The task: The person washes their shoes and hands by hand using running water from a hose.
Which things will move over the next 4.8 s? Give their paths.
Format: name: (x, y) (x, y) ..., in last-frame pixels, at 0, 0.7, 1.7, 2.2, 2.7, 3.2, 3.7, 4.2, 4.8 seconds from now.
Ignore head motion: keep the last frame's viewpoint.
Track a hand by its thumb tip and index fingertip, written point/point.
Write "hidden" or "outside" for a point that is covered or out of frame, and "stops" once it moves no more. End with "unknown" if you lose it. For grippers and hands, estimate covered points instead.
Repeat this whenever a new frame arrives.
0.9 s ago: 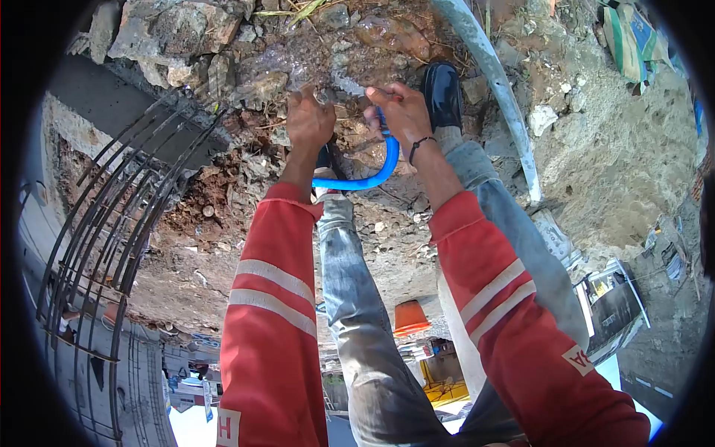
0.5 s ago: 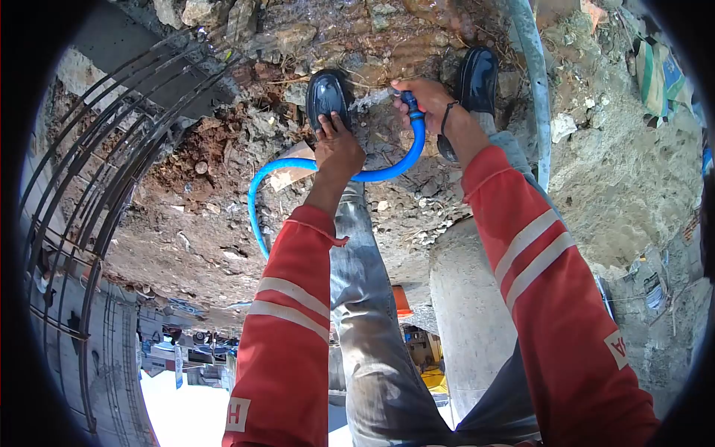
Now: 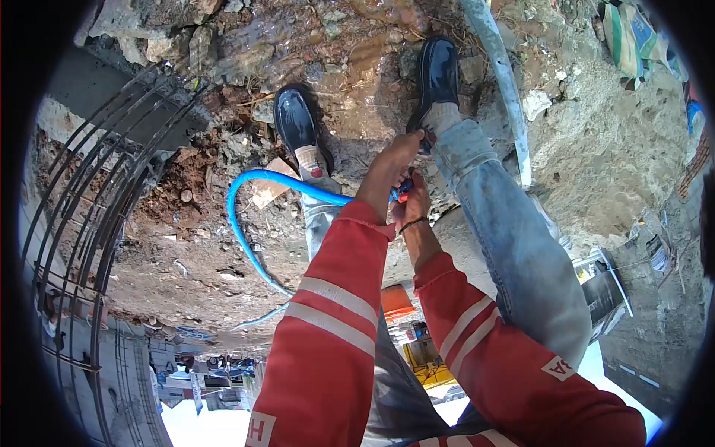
blue water hose with valve nozzle: (335, 200) (358, 191) (322, 211) (325, 184) (315, 164) (314, 187) (306, 174) (319, 162) (328, 146)
left hand: (423, 145)/(414, 155) (397, 121)/(420, 129) (302, 143)/(324, 163) (312, 141)/(285, 122) (283, 68)/(280, 85) (312, 154)/(293, 122) (302, 99)/(283, 74) (316, 134)/(311, 112) (453, 32)/(439, 28)
right hand: (417, 163)/(408, 167) (435, 161)/(428, 166) (346, 165)/(348, 169) (347, 118)/(344, 124) (305, 97)/(311, 103) (310, 116)/(313, 121) (303, 102)/(308, 111) (340, 84)/(348, 86) (461, 82)/(462, 91)

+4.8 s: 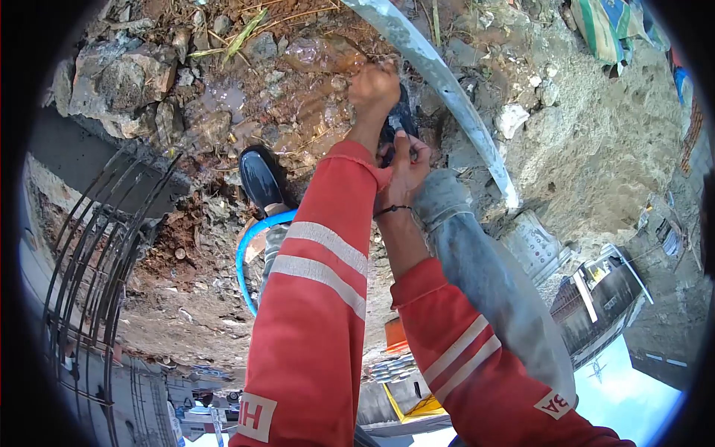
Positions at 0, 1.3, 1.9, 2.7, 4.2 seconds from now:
blue water hose with valve nozzle: (275, 220) (305, 248) (286, 243) (250, 255) (212, 373)
left hand: (395, 66)/(382, 64) (289, 206)/(258, 186) (258, 152)/(240, 145) (259, 263)/(269, 261) (171, 79)/(173, 89)
right hand: (401, 127)/(406, 135) (288, 165)/(296, 166) (263, 173)/(274, 172) (221, 112)/(218, 124) (133, 277)/(146, 256)

